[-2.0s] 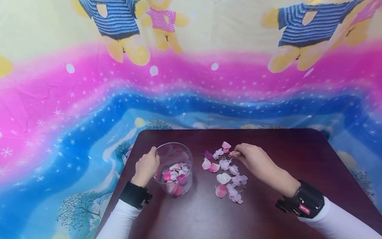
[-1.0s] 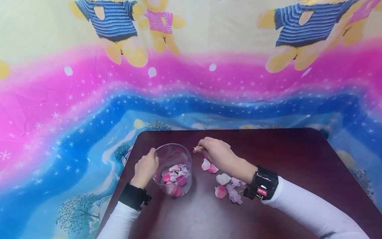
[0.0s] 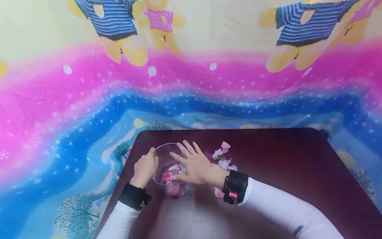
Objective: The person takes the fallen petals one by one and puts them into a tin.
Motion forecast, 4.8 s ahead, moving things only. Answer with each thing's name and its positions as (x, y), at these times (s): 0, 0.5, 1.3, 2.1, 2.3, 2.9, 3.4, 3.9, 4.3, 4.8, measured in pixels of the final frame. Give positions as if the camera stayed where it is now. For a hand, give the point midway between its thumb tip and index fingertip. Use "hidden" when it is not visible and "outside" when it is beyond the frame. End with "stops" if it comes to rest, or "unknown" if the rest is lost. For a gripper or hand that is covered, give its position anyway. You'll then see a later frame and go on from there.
dried brown petal: (177, 165) (173, 177) stops
pale pink petal: (226, 145) (226, 145) hidden hidden hidden (227, 146) (231, 150) (232, 148) (233, 143) (229, 138)
pink and white petal: (225, 151) (225, 151) hidden hidden hidden (228, 151) (231, 155) (232, 154) (232, 150) (233, 151)

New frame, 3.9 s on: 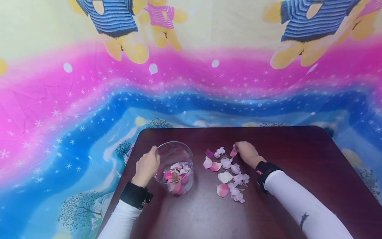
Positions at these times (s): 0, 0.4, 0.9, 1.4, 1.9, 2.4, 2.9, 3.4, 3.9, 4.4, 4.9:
pale pink petal: (235, 147) (235, 142) (232, 137) (223, 133) (205, 136) (189, 147) (179, 160) hidden hidden hidden hidden
right hand: (237, 151) (236, 145) (234, 141) (225, 137) (207, 141) (193, 154) (183, 167) (178, 175) unknown

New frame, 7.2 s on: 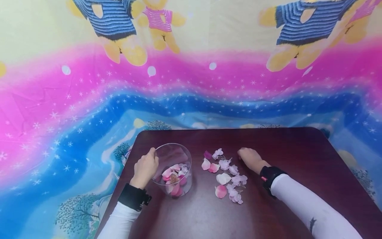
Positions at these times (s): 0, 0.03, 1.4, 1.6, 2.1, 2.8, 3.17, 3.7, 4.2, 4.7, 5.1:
pink and white petal: hidden hidden (219, 148) (212, 150) (189, 152) (176, 162) hidden hidden hidden hidden hidden
right hand: (241, 159) (241, 159) (220, 150) (214, 150) (191, 153) (177, 162) (168, 166) unknown

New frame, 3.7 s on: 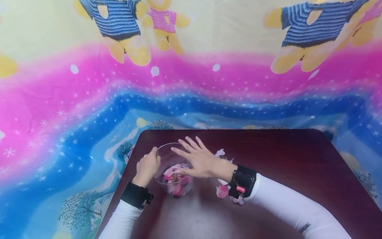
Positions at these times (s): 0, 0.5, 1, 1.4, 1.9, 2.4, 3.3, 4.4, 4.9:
lilac blossom sprig: (220, 153) (220, 153) (220, 153) (220, 153) (220, 153) (221, 158) (222, 155) (212, 146) (202, 145)

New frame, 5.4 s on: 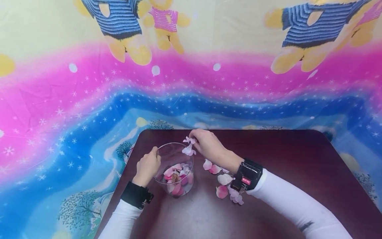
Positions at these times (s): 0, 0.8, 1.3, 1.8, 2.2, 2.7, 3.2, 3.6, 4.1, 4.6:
dark magenta petal: (210, 156) (210, 156) (210, 156) (210, 156) (210, 156) (210, 156) (212, 159) (215, 160) (215, 152) (214, 147)
right hand: (191, 140) (174, 155) (181, 150) (197, 139) (204, 143) (209, 152) (215, 160) (218, 160) (218, 157) (217, 152)

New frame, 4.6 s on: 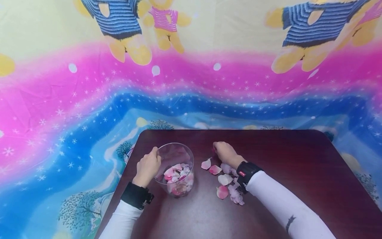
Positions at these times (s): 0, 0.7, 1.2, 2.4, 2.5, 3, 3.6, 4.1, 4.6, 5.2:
dark magenta petal: (214, 147) (207, 142) (200, 142) hidden hidden hidden hidden hidden hidden hidden
right hand: (217, 152) (209, 144) (202, 144) (174, 164) (174, 164) (180, 159) (202, 150) (216, 154) (223, 164) (226, 165)

